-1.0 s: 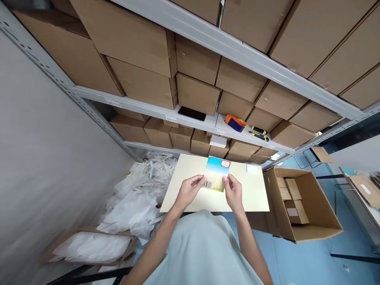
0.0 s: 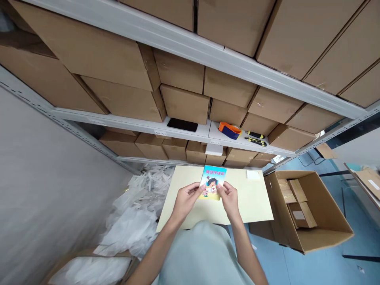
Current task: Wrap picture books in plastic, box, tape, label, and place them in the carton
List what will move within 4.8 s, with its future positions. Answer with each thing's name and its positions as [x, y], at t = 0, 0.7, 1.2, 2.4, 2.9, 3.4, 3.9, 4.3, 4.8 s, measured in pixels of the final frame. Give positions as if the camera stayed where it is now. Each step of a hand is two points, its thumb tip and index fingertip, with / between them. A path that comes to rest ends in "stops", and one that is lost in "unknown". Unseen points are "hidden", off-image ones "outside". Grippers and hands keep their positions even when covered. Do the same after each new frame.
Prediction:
blue and yellow picture book: [213, 183] [210, 178] [210, 175] [193, 194] [189, 177] stops
translucent plastic sheet: hidden hidden hidden hidden hidden [129, 234] [129, 234] [133, 241] [130, 243]
left hand: [206, 185]/[207, 186] [200, 179]/[200, 176] [210, 189]/[213, 185] [186, 197]/[186, 193] [179, 189]/[180, 182] [131, 237]/[126, 235] [133, 239]/[130, 236] [139, 247]/[135, 246] unknown
right hand: [219, 183]/[215, 183] [217, 182]/[212, 181] [211, 183]/[210, 182] [197, 202]/[198, 195] [195, 183]/[198, 180] [132, 217]/[130, 218] [119, 232]/[108, 230] [119, 237]/[116, 237] [125, 237]/[124, 240]

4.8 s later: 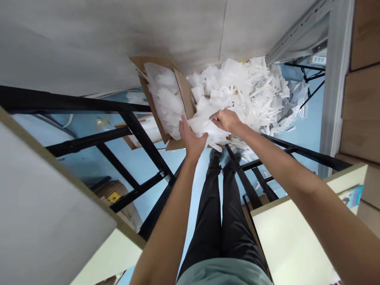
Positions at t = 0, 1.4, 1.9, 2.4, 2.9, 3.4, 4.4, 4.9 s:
blue and yellow picture book: [349, 199] [349, 199] [349, 199] [349, 199] [349, 199] [349, 199] [369, 259] [324, 259]
translucent plastic sheet: [206, 125] [347, 279] [327, 274] [323, 256] [340, 268] [347, 273] stops
right hand: [214, 120]/[209, 120] outside/[338, 277] [330, 284]/[315, 272] [324, 264]/[315, 258] [328, 262]/[335, 252] [309, 254]/[318, 246] [356, 268]/[347, 252] [316, 260]/[313, 259]

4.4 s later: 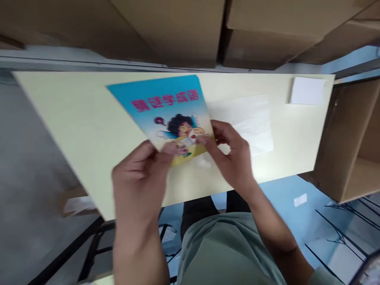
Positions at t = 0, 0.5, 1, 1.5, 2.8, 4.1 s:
blue and yellow picture book: [169, 119] [248, 126] [245, 126] [250, 123] [244, 136] [205, 156]
translucent plastic sheet: [242, 127] [242, 127] [237, 133] [255, 115] [247, 130] [205, 151]
left hand: [177, 142]/[177, 143] [237, 137]/[231, 135] [217, 143]/[212, 147] [273, 128]/[272, 127] [253, 137]/[244, 135] [211, 157]/[208, 152]
right hand: [200, 135]/[199, 123] [258, 131]/[259, 132] [259, 133]/[259, 128] [274, 125]/[268, 138] [266, 138]/[262, 137] [225, 156]/[232, 144]

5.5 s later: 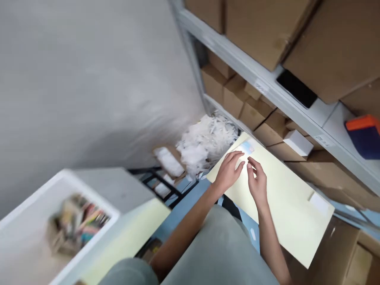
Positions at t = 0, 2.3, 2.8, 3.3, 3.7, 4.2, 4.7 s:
small cardboard box with white label: hidden outside outside [244, 258] [289, 223] [288, 210] [300, 205]
left hand: [242, 162]/[246, 155] outside outside [198, 267]/[200, 231] [272, 210]/[264, 193] [278, 201]/[275, 187] [278, 193]/[278, 193]
right hand: [248, 164]/[246, 159] outside outside outside/[319, 253] [321, 256]/[318, 245] [310, 234]/[303, 222] [317, 230]/[314, 218]

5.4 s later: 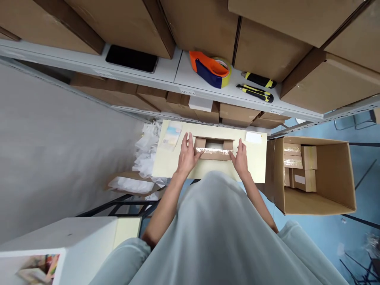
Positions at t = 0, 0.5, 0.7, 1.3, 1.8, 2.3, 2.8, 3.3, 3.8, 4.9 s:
small cardboard box with white label: [214, 149] [213, 145] [213, 142] [210, 146] [206, 152] [205, 150] [204, 151] [205, 155] [204, 155] [214, 156]
left hand: [203, 150]/[194, 134] [202, 144]/[200, 146] [202, 137]/[200, 138] [200, 141]/[198, 143] [195, 146]/[193, 149] [195, 144]/[193, 147] [194, 144]/[192, 146] [194, 150]/[193, 151] [192, 154]/[194, 149] [200, 155]/[199, 148]
right hand: [230, 150]/[236, 139] [230, 148]/[228, 143] [231, 142]/[229, 138] [228, 148]/[227, 143] [224, 152]/[223, 147] [224, 149]/[222, 144] [223, 149]/[221, 144] [222, 153]/[227, 146] [219, 157]/[223, 151] [232, 159]/[232, 153]

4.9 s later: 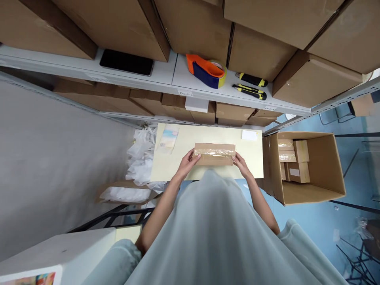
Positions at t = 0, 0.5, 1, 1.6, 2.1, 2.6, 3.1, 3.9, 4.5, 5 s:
small cardboard box with white label: [214, 154] [215, 153] [204, 151] stops
orange and blue tape dispenser: [207, 71] [207, 71] [206, 67] [203, 92] [204, 143] [203, 161] [210, 174] [219, 159] [226, 154] [231, 157]
left hand: [201, 155]/[198, 148] [204, 154]/[200, 151] [198, 88]/[195, 76] [193, 117]/[190, 109] [189, 160]/[187, 153] [182, 161]/[177, 155] [183, 166]/[184, 168] [191, 155]/[192, 157] [205, 155]/[198, 144] [211, 162]/[213, 143]
right hand: [232, 156]/[230, 151] [229, 155]/[232, 150] [212, 80]/[214, 69] [193, 104]/[198, 100] [192, 160]/[191, 150] [201, 178]/[200, 168] [207, 182]/[218, 183] [215, 163]/[225, 165] [222, 157]/[230, 160] [228, 160]/[235, 162]

